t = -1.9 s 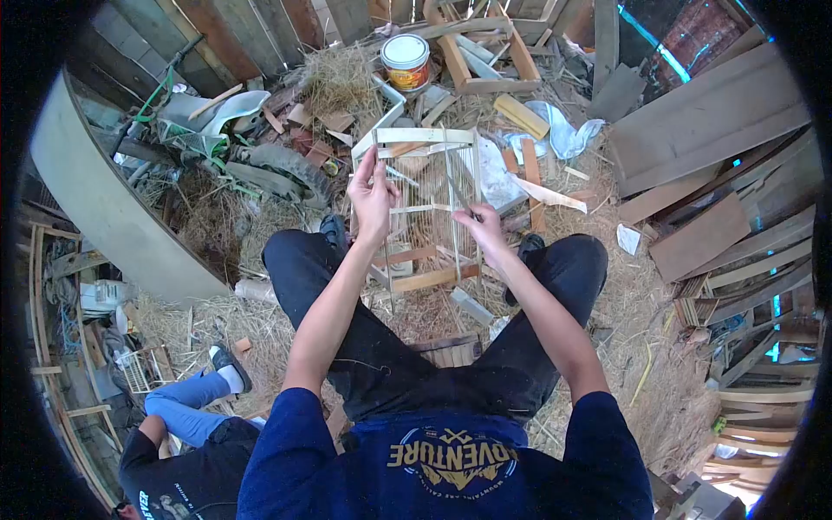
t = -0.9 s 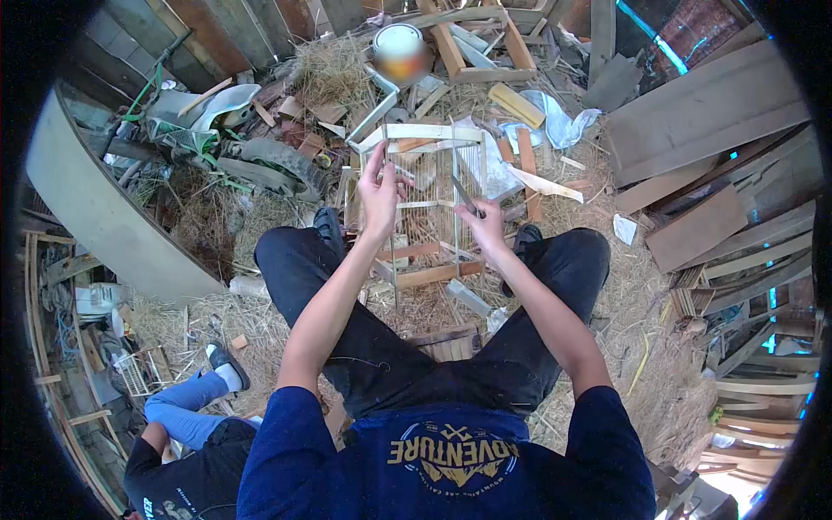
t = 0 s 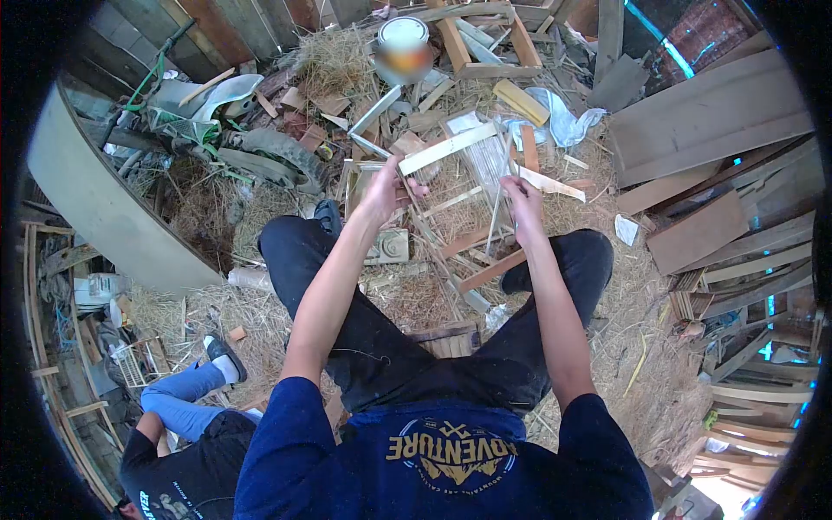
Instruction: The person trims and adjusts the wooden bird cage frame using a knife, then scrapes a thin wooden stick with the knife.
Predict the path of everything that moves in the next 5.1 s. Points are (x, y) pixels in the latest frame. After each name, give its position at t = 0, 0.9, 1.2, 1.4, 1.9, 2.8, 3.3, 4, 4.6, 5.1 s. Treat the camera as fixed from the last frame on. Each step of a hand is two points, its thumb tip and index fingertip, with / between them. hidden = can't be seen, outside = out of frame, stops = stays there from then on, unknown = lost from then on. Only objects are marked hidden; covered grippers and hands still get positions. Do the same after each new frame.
wooden bird cage frame: (462, 208) (466, 188) (441, 190) (438, 200) stops
knife with dark handle: (515, 175) (511, 199) (486, 207) (456, 229) (431, 205) (419, 211) (415, 212) (430, 215) (474, 207) (438, 208)
thin wooden stick: (498, 201) (511, 237) (478, 219) (420, 206) (365, 234) (410, 234) (416, 233) (418, 243) (394, 256) (420, 241)
left hand: (397, 153)/(414, 172) (431, 217)/(420, 213) (427, 187)/(401, 167) (395, 172)/(405, 160) (370, 206)/(386, 198) (418, 221)/(427, 224) (422, 222)/(426, 233) (425, 227)/(428, 241) (408, 222)/(426, 219) (431, 220)/(441, 222)
right hand: (502, 180)/(501, 181) (509, 208)/(509, 209) (478, 213)/(477, 211) (444, 240)/(443, 237) (435, 216)/(436, 201) (426, 221)/(423, 199) (429, 221)/(426, 204) (443, 228)/(440, 210) (481, 217)/(486, 197) (444, 221)/(453, 206)

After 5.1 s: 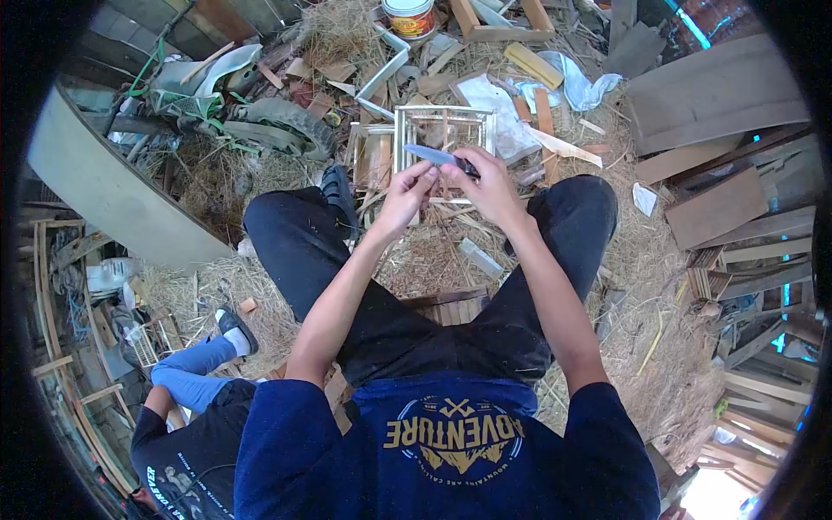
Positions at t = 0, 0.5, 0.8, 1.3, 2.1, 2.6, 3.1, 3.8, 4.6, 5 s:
knife with dark handle: (441, 159) (434, 167) (445, 173) (510, 117) (436, 180) (440, 187) (443, 190) (446, 183) (449, 185) (450, 192)
thin wooden stick: (422, 195) (421, 197) (433, 206) (439, 224) (431, 200) (435, 201) (438, 201) (439, 196) (443, 193) (446, 190)
left hand: (434, 172)/(445, 175) (431, 179)/(439, 179) (442, 189)/(449, 193) (431, 199)/(440, 192) (438, 192)/(447, 186) (445, 195)/(450, 185) (435, 196)/(447, 179) (435, 192)/(447, 174) (446, 197)/(453, 188) (444, 198)/(459, 182)
right hand: (446, 171)/(457, 157) (435, 180)/(446, 170) (442, 186)/(456, 174) (508, 132)/(513, 147) (436, 192)/(464, 187) (442, 199)/(472, 192) (444, 204)/(473, 193) (447, 200)/(471, 188) (449, 201)/(473, 187) (453, 207)/(477, 189)

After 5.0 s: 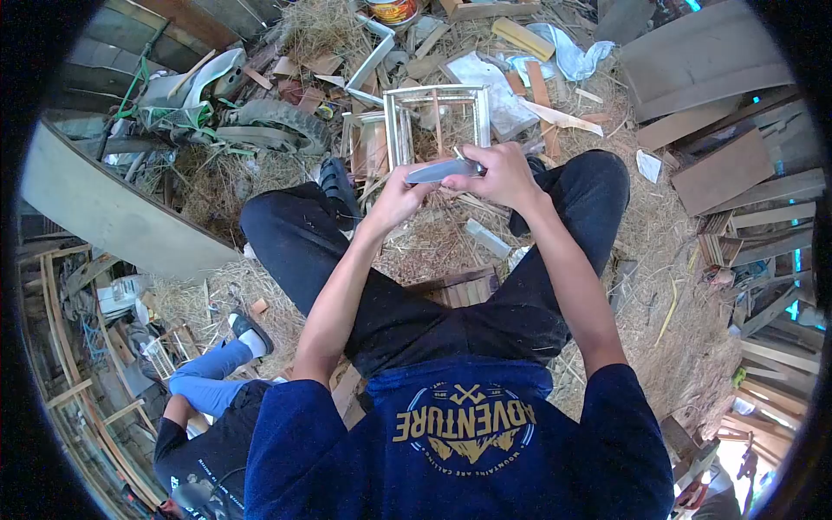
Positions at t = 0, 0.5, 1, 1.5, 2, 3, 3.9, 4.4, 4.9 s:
knife with dark handle: (443, 170) (497, 128) (475, 135) (451, 149) (484, 132) (447, 148) (482, 123) (433, 164) (453, 153)
thin wooden stick: (439, 169) (424, 175) (419, 170) (438, 182) (446, 146) (445, 86) (482, 89) (475, 95) (461, 99)
left hand: (438, 178)/(451, 159) (445, 167)/(456, 158) (425, 168)/(435, 151) (444, 175)/(453, 164) (426, 155)/(434, 163) (429, 155)/(438, 162) (442, 165)/(448, 175) (436, 174)/(446, 171) (436, 170)/(444, 179)
right hand: (447, 185)/(471, 165) (487, 134)/(510, 133) (469, 148)/(494, 146) (450, 165)/(461, 154) (478, 140)/(487, 136) (447, 158)/(454, 155) (463, 130)/(461, 134) (436, 179)/(453, 169) (455, 168)/(470, 150)

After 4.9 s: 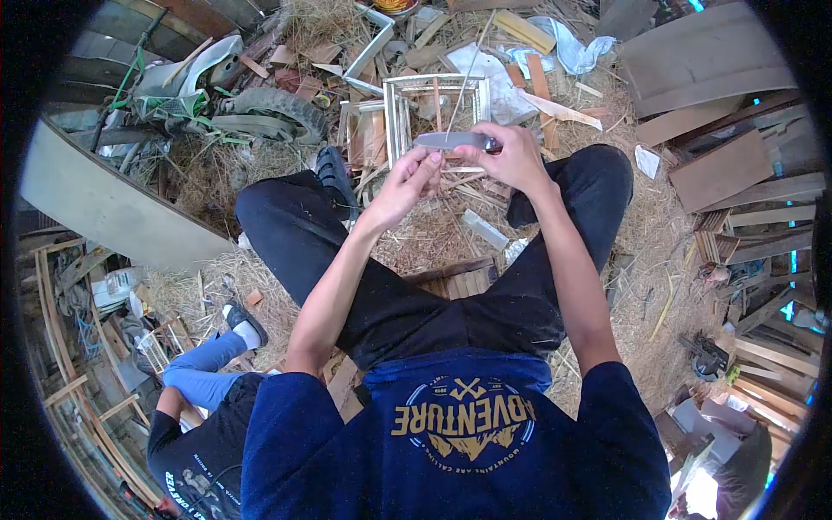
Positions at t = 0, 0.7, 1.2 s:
knife with dark handle: (455, 140) (445, 141) (406, 136)
thin wooden stick: (465, 86) (427, 135) (383, 111)
left hand: (438, 157)/(446, 167) (427, 180)/(435, 184) (393, 155)/(399, 151)
right hand: (457, 156)/(473, 138) (447, 155)/(465, 139) (410, 147)/(428, 135)

